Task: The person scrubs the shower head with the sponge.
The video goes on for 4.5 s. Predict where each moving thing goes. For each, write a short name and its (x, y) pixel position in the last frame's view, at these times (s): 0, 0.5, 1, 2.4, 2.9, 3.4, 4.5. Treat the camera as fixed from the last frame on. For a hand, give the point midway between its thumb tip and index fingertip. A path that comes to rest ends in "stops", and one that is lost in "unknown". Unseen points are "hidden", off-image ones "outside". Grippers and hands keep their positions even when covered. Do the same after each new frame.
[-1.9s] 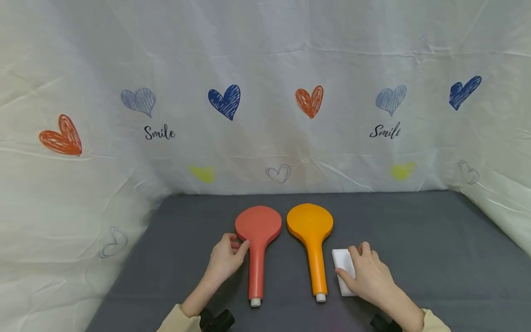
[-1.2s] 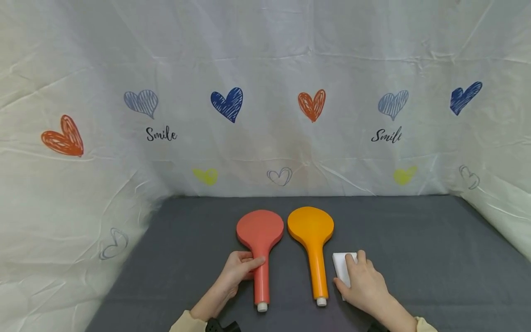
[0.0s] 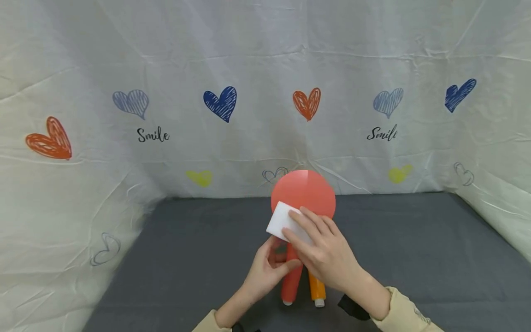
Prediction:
coral red shower head: (303, 203) (296, 230) (304, 230) (302, 230) (304, 214) (299, 225) (295, 226)
white sponge: (288, 224) (301, 192) (322, 182) (320, 195) (320, 198) (321, 201) (330, 197)
right hand: (275, 232) (283, 204) (297, 191) (299, 206) unknown

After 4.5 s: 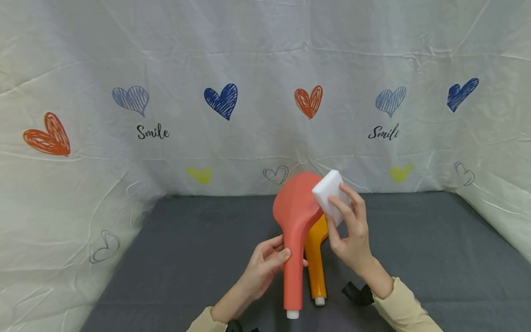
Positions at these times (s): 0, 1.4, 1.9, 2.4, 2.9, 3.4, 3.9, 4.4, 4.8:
white sponge: (332, 196) (335, 198) (345, 202) (349, 190) (344, 192) (351, 197) (327, 208) (326, 208) (332, 204)
left hand: (280, 240) (280, 243) (278, 241) (274, 241) (267, 235) (265, 233) (263, 233) (265, 235) (265, 237)
right hand: (309, 208) (318, 206) (332, 198) (335, 192) (328, 194) (334, 195) (312, 217) (305, 219) (305, 216)

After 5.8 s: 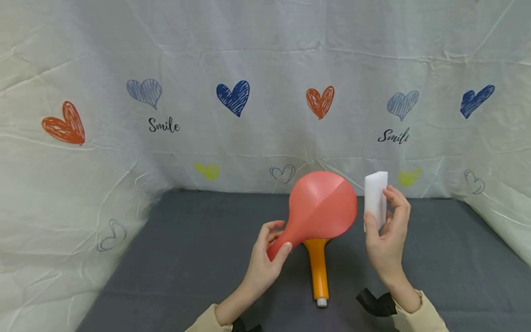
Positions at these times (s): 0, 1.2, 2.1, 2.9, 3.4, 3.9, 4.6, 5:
coral red shower head: (309, 221) (316, 243) (310, 243) (307, 233) (305, 241) (306, 229) (305, 229) (302, 218)
white sponge: (376, 199) (349, 196) (324, 223) (334, 224) (317, 225) (285, 295) (288, 275) (303, 249)
left hand: (275, 233) (293, 246) (290, 243) (284, 237) (283, 238) (281, 236) (280, 241) (282, 241)
right hand: (353, 201) (320, 206) (305, 227) (317, 227) (298, 231) (277, 295) (278, 282) (288, 260)

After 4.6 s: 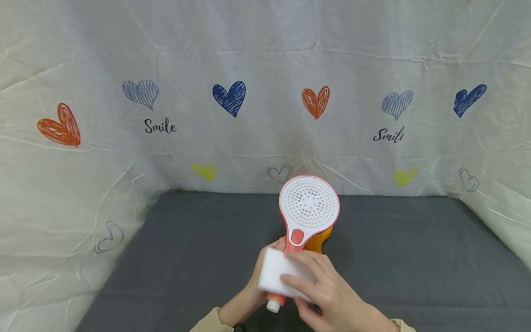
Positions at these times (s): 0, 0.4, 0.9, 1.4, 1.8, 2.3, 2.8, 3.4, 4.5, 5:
coral red shower head: (301, 228) (298, 217) (291, 222) (288, 219) (290, 219) (287, 219) (288, 213) stops
white sponge: (285, 274) (299, 247) (289, 284) (301, 256) (302, 253) (296, 278) (297, 250) (300, 242) (294, 251) (300, 243)
right hand: (274, 281) (284, 259) (275, 294) (283, 264) (287, 262) (283, 286) (282, 259) (283, 251) (279, 262) (284, 253)

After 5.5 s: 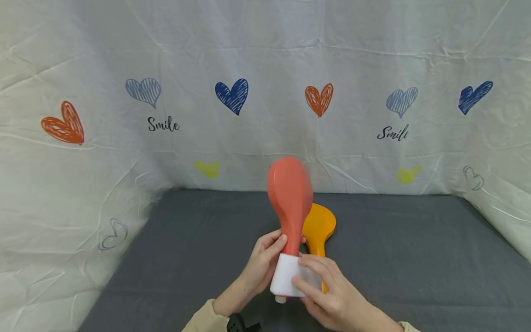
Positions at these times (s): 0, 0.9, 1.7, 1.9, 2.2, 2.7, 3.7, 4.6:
coral red shower head: (292, 215) (291, 216) (291, 217) (292, 215) (290, 213) (297, 218) (286, 216) (260, 228)
white sponge: (294, 277) (291, 282) (295, 273) (303, 259) (308, 238) (322, 236) (302, 265) (349, 261)
left hand: (279, 233) (279, 232) (277, 234) (279, 233) (278, 230) (283, 235) (273, 229) (243, 233)
right hand: (281, 284) (280, 287) (282, 278) (287, 267) (291, 245) (304, 234) (287, 270) (328, 255)

